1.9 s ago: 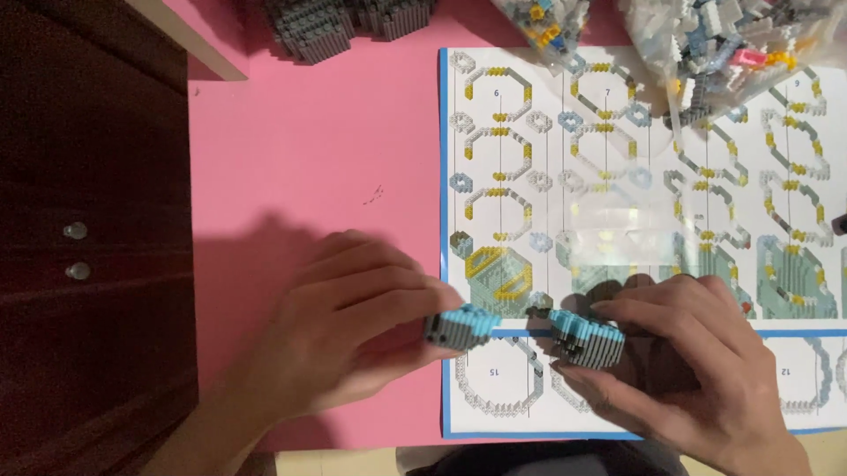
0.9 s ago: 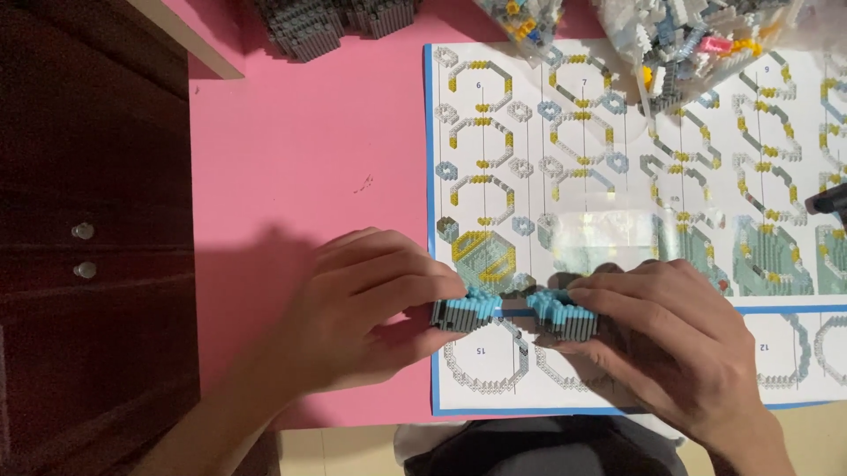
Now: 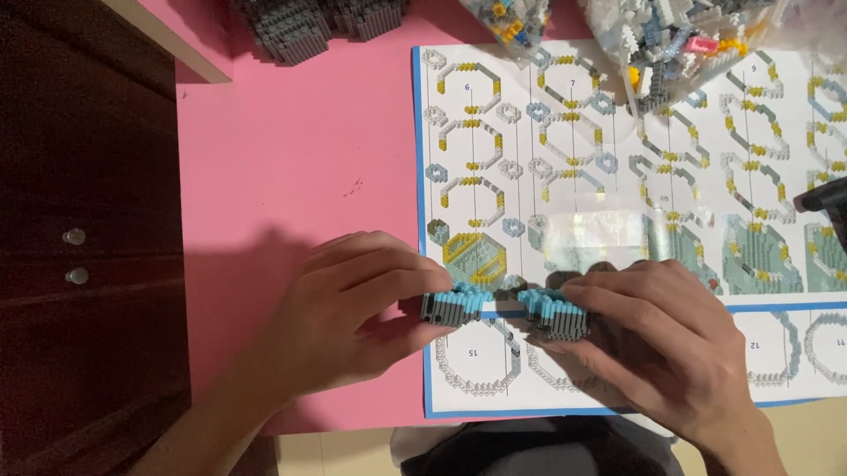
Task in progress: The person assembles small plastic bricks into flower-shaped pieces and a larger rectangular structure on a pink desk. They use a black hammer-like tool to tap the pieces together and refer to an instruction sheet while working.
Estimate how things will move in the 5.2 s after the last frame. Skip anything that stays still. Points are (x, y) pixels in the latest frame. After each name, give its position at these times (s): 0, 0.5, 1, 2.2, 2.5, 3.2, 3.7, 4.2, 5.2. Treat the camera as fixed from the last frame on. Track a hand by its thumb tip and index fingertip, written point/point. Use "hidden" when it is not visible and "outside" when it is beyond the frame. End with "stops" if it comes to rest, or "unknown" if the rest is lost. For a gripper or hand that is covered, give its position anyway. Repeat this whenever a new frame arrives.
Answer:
small blue and gray brick ring: (454, 305) (453, 307) (452, 307) (451, 305) (452, 306) (443, 306) (448, 294) (425, 291) (435, 308)
small blue and gray brick ring: (553, 313) (554, 314) (553, 314) (550, 315) (555, 317) (594, 322) (593, 318) (605, 328) (576, 324)
left hand: (456, 314)/(442, 292) (458, 315)/(441, 293) (455, 314)/(440, 298) (456, 314)/(438, 297) (453, 311)/(440, 297) (443, 323)/(451, 290) (435, 319)/(439, 274) (438, 312)/(447, 268) (428, 313)/(427, 292)
right hand: (566, 344)/(573, 293) (565, 341)/(573, 291) (559, 337)/(580, 286) (559, 341)/(572, 293) (558, 343)/(574, 295) (587, 356)/(611, 319) (590, 355)/(609, 314) (582, 348)/(599, 304) (571, 351)/(581, 301)

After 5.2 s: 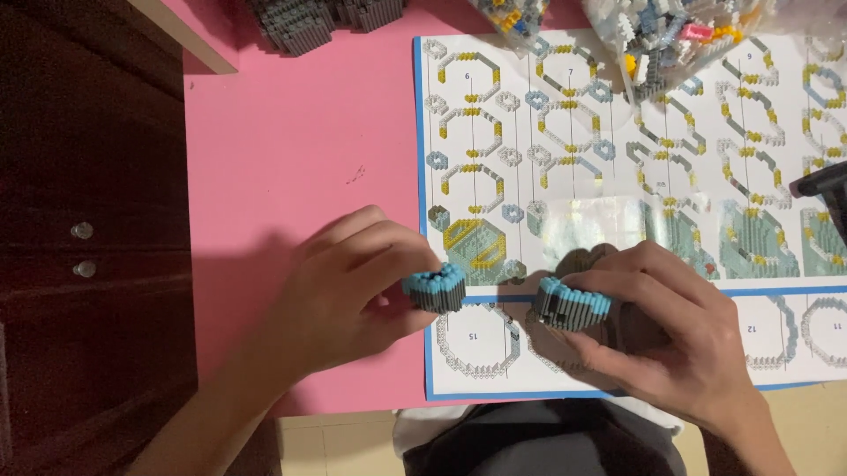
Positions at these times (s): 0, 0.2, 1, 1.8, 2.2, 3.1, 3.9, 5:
small blue and gray brick ring: (435, 288) (436, 286) (446, 300) (450, 302) (435, 266) (417, 292) hidden (433, 291)
small blue and gray brick ring: (573, 304) (570, 303) (558, 300) (557, 308) (584, 276) (733, 313) (660, 297) (543, 190)
left hand: (429, 294)/(427, 272) (424, 297)/(419, 284) (451, 317)/(438, 282) (449, 312)/(447, 285) (411, 280)/(450, 254) (462, 319)/(432, 268) (527, 342)/(479, 223) (432, 326)/(422, 275)
right hand: (569, 331)/(578, 283) (568, 329)/(575, 280) (552, 330)/(559, 277) (559, 335)/(556, 283) (597, 303)/(584, 268) (656, 307)/(684, 281) (573, 310)/(634, 223) (576, 217)/(555, 160)

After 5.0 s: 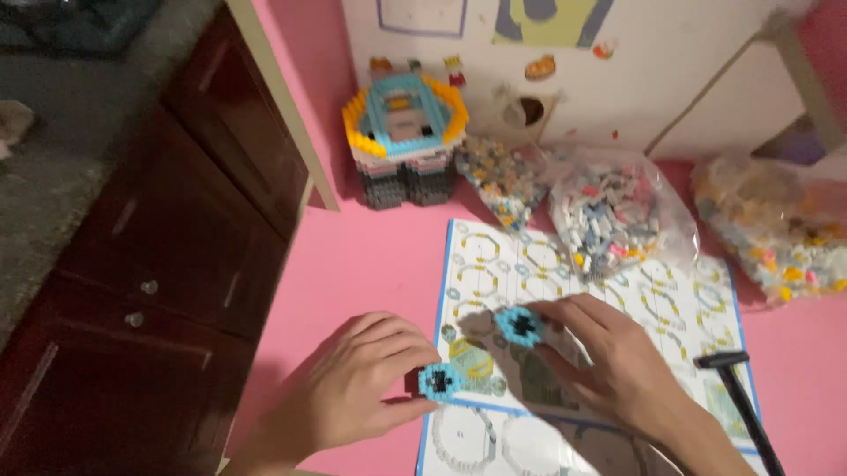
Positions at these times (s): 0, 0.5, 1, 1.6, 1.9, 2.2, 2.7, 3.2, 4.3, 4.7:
small blue and gray brick ring: (439, 382) (361, 235) stops
small blue and gray brick ring: (520, 327) (467, 231) (468, 243) stops
yellow, blue and white brick assembly: (404, 116) (404, 116) (398, 120) (422, 113) (465, 164) (532, 297) (587, 358) (616, 405) (634, 457) (633, 458)
left hand: (436, 404)/(436, 365) (359, 249)/(361, 220) (364, 258)/(351, 211) (363, 268)/(357, 225) (349, 240)/(405, 214) (429, 281)/(492, 252) (565, 381)/(540, 327) (621, 422)/(583, 369) outside/(679, 416) outside/(672, 419)
right hand: (540, 348)/(529, 309) (484, 251)/(484, 211) (419, 189)/(412, 133) (420, 120)/(424, 104) (519, 182)/(490, 173) (599, 328)/(581, 311) (677, 445)/(642, 345) (644, 475)/(664, 409) outside/(651, 433) outside/(648, 435)

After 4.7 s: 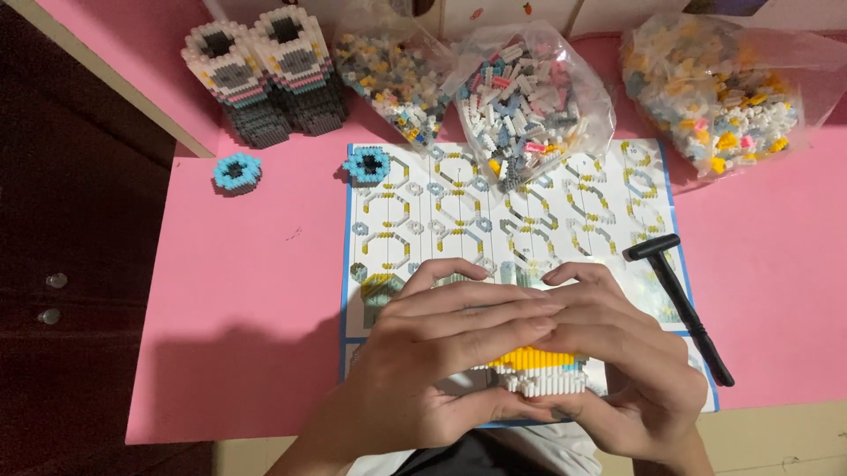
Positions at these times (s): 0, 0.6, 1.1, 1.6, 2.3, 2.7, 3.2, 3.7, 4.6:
yellow, blue and white brick assembly: (532, 368) (526, 360) (517, 352) (500, 341) (496, 336) (490, 353) (485, 359) (486, 356) (500, 338)
left hand: (547, 409)/(554, 324) (559, 423)/(546, 295) (506, 382)/(496, 326) (491, 367)/(482, 318) (509, 387)/(491, 326) (506, 366)/(513, 329) (475, 380)/(490, 345) (485, 371)/(489, 345) (493, 377)/(487, 339)
right hand: (542, 402)/(537, 343) (555, 407)/(556, 332) (589, 422)/(563, 322) (557, 377)/(571, 315) (551, 359)/(547, 303) (526, 372)/(540, 343) (500, 406)/(525, 374) (509, 406)/(530, 375) (539, 364)/(533, 315)

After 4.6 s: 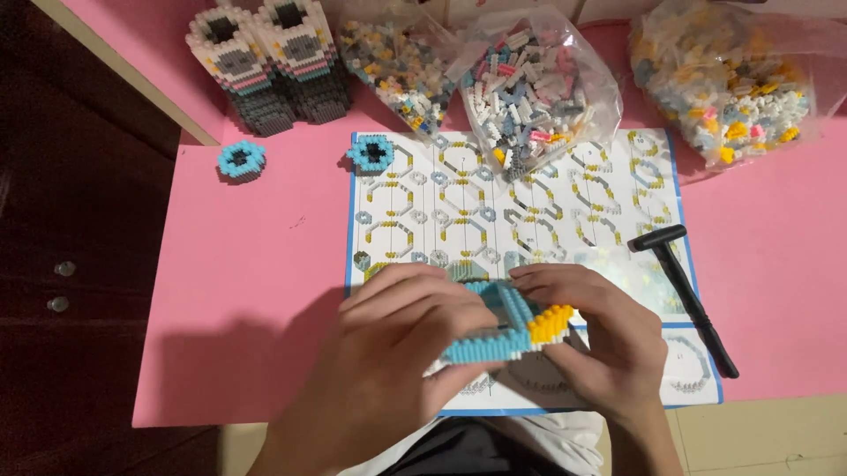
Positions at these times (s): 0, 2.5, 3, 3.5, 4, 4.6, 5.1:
yellow, blue and white brick assembly: (503, 323) (459, 391) (467, 398) (495, 376) (432, 336) (455, 329) (494, 329)
left hand: (496, 361)/(490, 321) (382, 378)/(353, 402) (365, 398)/(385, 361) (404, 391)/(381, 338) (413, 381)/(436, 297) (411, 345)/(477, 290) (459, 347)/(478, 279)
right hand: (542, 348)/(536, 300) (487, 406)/(488, 395) (532, 433)/(498, 390) (512, 419)/(549, 371) (419, 403)/(444, 333) (459, 397)/(479, 342) (537, 382)/(554, 330)

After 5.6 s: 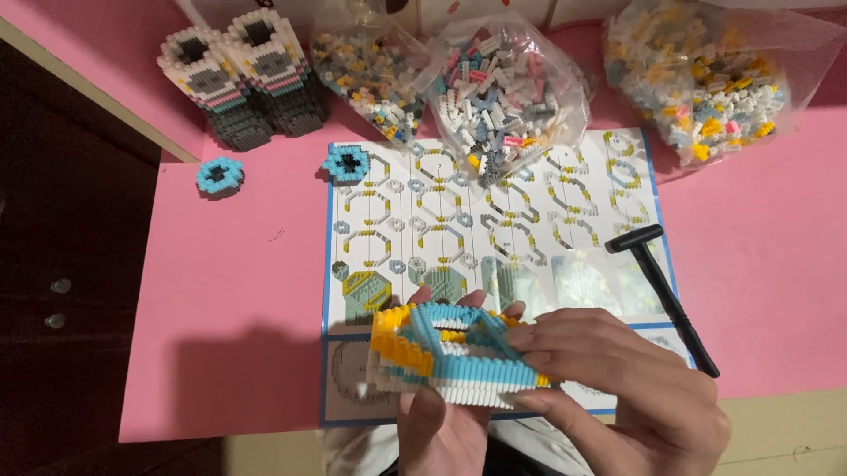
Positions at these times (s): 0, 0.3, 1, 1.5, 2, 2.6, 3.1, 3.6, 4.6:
yellow, blue and white brick assembly: (457, 353) (452, 360) (438, 357) (442, 349) (455, 370) (479, 360) (460, 366) (441, 392) (491, 398)
left hand: (425, 381)/(422, 289) (426, 396)/(421, 307) (374, 384)/(402, 286) (322, 325)/(422, 254) (362, 354)/(445, 275) (386, 320)/(448, 293) (354, 290)/(443, 247) (425, 379)/(447, 340) outside/(448, 296)
right hand: (508, 404)/(525, 356) (508, 405)/(522, 362) (484, 420)/(503, 379) (535, 444)/(544, 366) (453, 452)/(525, 320) (457, 430)/(536, 296) (450, 428)/(519, 303) (450, 416)/(501, 313) (527, 373)/(525, 367)

